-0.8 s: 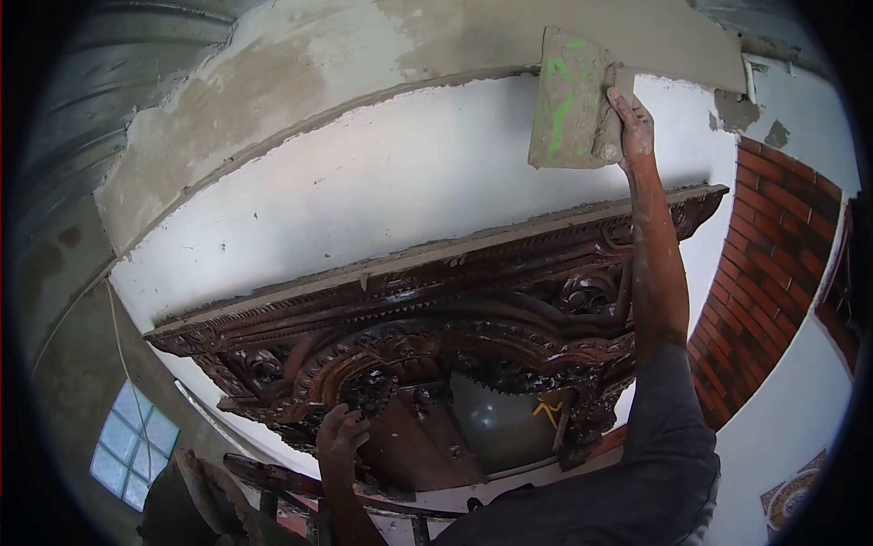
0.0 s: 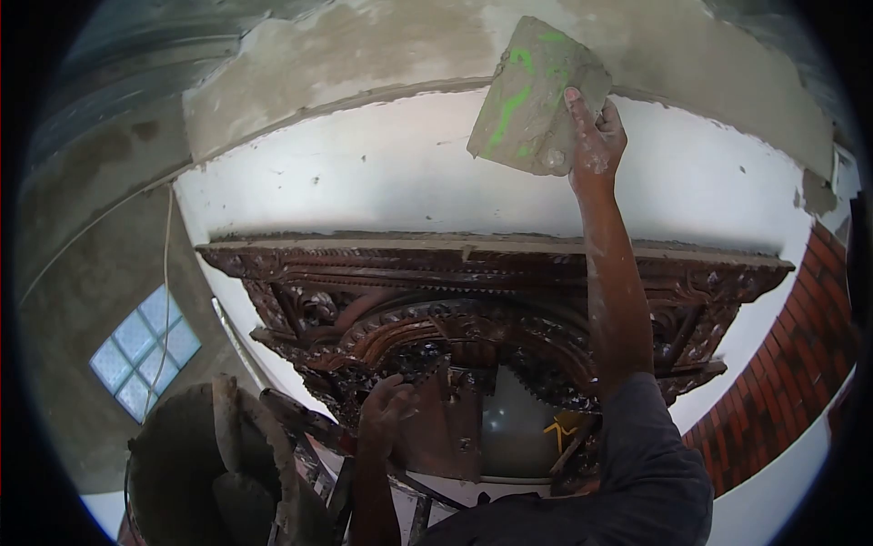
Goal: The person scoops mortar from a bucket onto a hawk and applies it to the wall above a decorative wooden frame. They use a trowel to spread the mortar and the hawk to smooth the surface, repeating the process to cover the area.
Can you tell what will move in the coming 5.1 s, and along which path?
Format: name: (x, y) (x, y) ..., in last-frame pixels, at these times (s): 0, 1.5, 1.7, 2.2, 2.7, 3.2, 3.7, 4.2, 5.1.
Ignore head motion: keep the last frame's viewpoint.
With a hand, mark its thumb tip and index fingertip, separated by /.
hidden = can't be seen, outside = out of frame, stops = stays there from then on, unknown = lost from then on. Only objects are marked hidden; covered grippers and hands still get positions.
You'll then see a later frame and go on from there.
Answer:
green mortar-covered plastering float (hawk): (536, 98) (187, 297) (259, 447) (399, 420) (334, 183) (316, 135) (456, 111) (658, 130) (639, 149)
left hand: (405, 393)/(400, 379) (405, 394)/(404, 381) (407, 398)/(404, 385) (405, 396)/(401, 384) (405, 398)/(400, 388) (405, 395)/(399, 386) (404, 393)/(397, 385) (403, 397)/(398, 387) (415, 410)/(411, 398)
right hand: (572, 93)/(578, 90) (211, 329)/(207, 272) (325, 466)/(291, 466) (454, 421)/(421, 402) (345, 177)/(344, 167) (352, 119)/(343, 121) (507, 105)/(490, 101) (689, 138)/(670, 128) (624, 179)/(640, 166)

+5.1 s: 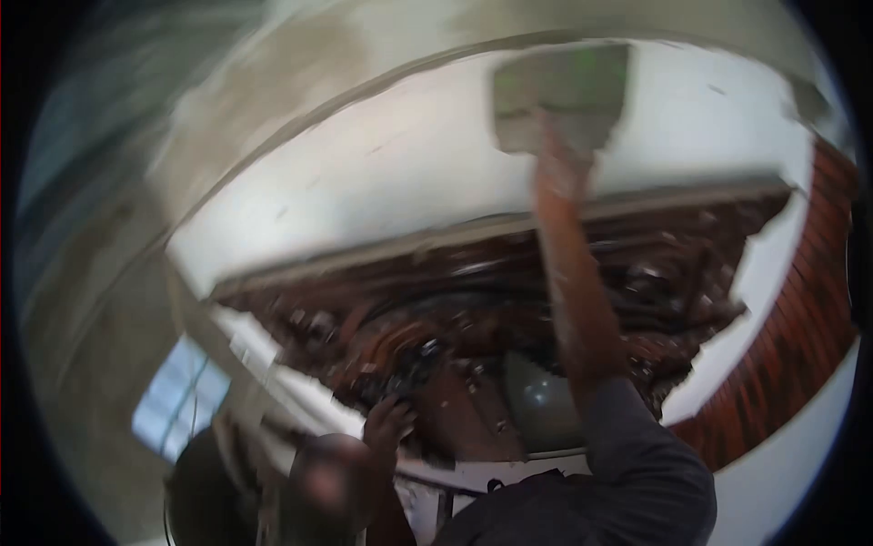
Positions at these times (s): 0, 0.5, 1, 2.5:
green mortar-covered plastering float (hawk): (559, 98) (190, 447) (226, 519) hidden
left hand: (399, 411)/(397, 399) (346, 451)/(346, 441) (349, 511)/(338, 499) outside
right hand: (548, 137)/(567, 116) (213, 428)/(180, 423) (222, 497)/(222, 504) (341, 465)/(341, 450)

